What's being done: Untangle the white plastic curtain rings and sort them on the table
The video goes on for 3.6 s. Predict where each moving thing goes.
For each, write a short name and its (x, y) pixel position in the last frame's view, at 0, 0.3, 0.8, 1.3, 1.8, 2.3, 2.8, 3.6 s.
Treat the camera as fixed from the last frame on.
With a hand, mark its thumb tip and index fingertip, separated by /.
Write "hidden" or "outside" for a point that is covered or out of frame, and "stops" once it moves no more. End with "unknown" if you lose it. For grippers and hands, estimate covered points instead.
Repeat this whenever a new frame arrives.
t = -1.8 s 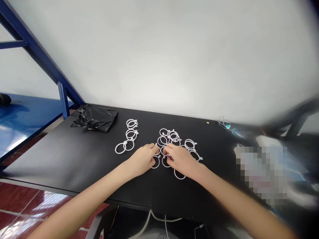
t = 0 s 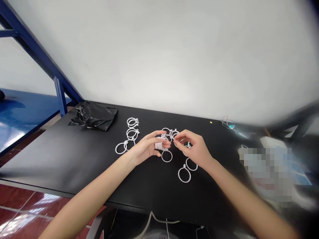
bunch of white curtain rings: (159, 145) (161, 147) (160, 140) (152, 132) (157, 139) (163, 141) (168, 153) (181, 158)
left hand: (165, 140)/(167, 133) (164, 136)/(167, 133) (162, 134)/(166, 130) (154, 126)/(153, 120) (159, 130)/(162, 128) (162, 134)/(168, 129) (167, 143)/(174, 131) (188, 195)/(200, 182)
right hand: (175, 142)/(174, 141) (173, 152)/(174, 156) (170, 139)/(168, 138) (167, 145)/(164, 142) (175, 142)/(177, 138) (174, 145)/(173, 144) (170, 143)/(171, 138) (191, 165)/(174, 143)

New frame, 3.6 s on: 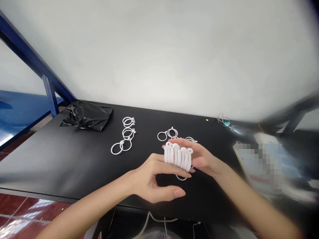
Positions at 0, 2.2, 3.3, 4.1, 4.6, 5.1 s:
bunch of white curtain rings: (178, 157) (177, 158) (181, 159) (172, 169) (161, 151) (165, 154)
left hand: (185, 193)/(196, 180) (179, 178)/(191, 147) (167, 157)/(175, 154) (184, 184)/(175, 192) (175, 153)/(176, 156) (179, 157)/(176, 161)
right hand: (188, 163)/(170, 142) (169, 155)/(169, 159) (168, 154)/(163, 151) (164, 168)/(156, 157) (171, 165)/(172, 150) (160, 164)/(161, 160)

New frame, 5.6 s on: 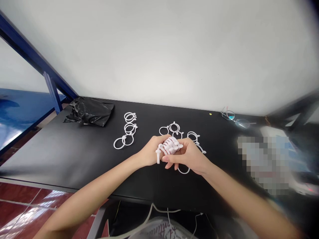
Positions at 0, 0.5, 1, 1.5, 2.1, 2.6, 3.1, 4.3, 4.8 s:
bunch of white curtain rings: (169, 147) (168, 145) (170, 151) (169, 152) (165, 152) (161, 156) (168, 152) (173, 155) (177, 147)
left hand: (172, 154)/(173, 149) (170, 150)/(174, 147) (174, 157)/(186, 141) (171, 154)/(176, 150) (169, 154)/(170, 154) (175, 163)/(175, 158) (175, 157)/(177, 149) (167, 162)/(166, 168) (171, 149)/(177, 145)
right hand: (163, 163)/(164, 156) (157, 161)/(161, 152) (161, 160)/(157, 162) (168, 154)/(159, 159) (168, 150)/(171, 162) (171, 164)/(173, 181) (161, 165)/(164, 161) (170, 161)/(168, 175) (162, 161)/(165, 156)

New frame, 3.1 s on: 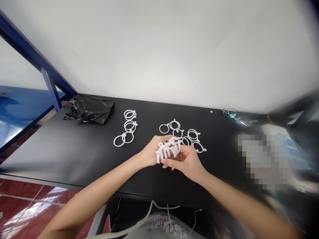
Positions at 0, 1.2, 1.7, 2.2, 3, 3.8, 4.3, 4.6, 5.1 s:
bunch of white curtain rings: (168, 149) (174, 152) (177, 145) (181, 142) (168, 113) (139, 121) stops
bunch of white curtain rings: (182, 135) (182, 135) (182, 135) (182, 135) (182, 135) (182, 135) (182, 135) (184, 131) (186, 123)
left hand: (176, 155)/(178, 147) (168, 159)/(166, 166) (171, 146)/(178, 143) (168, 140)/(164, 145) (179, 159)/(167, 161) (168, 140)/(164, 144) (161, 127)/(167, 124) (164, 122)/(169, 123) (175, 123)/(175, 120)
right hand: (162, 163)/(164, 159) (170, 159)/(168, 172) (163, 158)/(165, 153) (171, 147)/(169, 150) (158, 118)/(156, 122) (164, 120)/(162, 119) (194, 140)/(193, 139) (195, 134)/(195, 138) (193, 128)/(192, 130)

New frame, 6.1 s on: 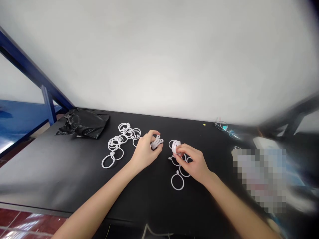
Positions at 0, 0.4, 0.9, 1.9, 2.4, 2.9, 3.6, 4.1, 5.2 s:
bunch of white curtain rings: (166, 144) (167, 147) (168, 151) (165, 146) (165, 145) (169, 149) (171, 148) stops
left hand: (163, 144)/(161, 136) (165, 141)/(167, 138) (173, 151)/(173, 135) (162, 136)/(168, 136) (160, 134)/(168, 134) (163, 137)/(172, 139) (164, 139)/(174, 138) (167, 145)/(178, 138) (170, 151)/(178, 138)
right hand: (177, 154)/(177, 156) (177, 156)/(171, 154) (178, 154)/(176, 155) (179, 141)/(179, 145) (179, 155)/(182, 154) (179, 145)/(180, 152) (177, 145)/(180, 152) (170, 156)/(178, 145) (167, 157)/(168, 156)

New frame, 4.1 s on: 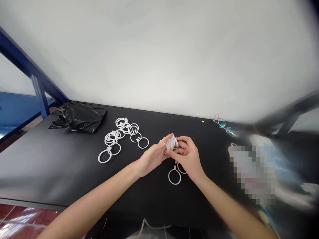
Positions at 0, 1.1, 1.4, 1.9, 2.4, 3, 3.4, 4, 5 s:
bunch of white curtain rings: (171, 144) (171, 146) (172, 145) (178, 139) (167, 148) (165, 153) (162, 151) (167, 161) (167, 164)
left hand: (165, 141)/(176, 135) (168, 146)/(176, 134) (168, 150)/(174, 134) (170, 145)/(167, 144) (172, 144)/(180, 149) (174, 152)/(180, 144) (171, 150)/(177, 144) (177, 162)/(181, 158) (177, 156)/(182, 157)
right hand: (168, 151)/(177, 141) (165, 153)/(166, 152) (167, 152)/(166, 149) (174, 146)/(175, 144) (164, 161)/(163, 154) (161, 165)/(157, 159) (169, 158)/(169, 153) (162, 168)/(163, 157) (159, 170)/(157, 154)

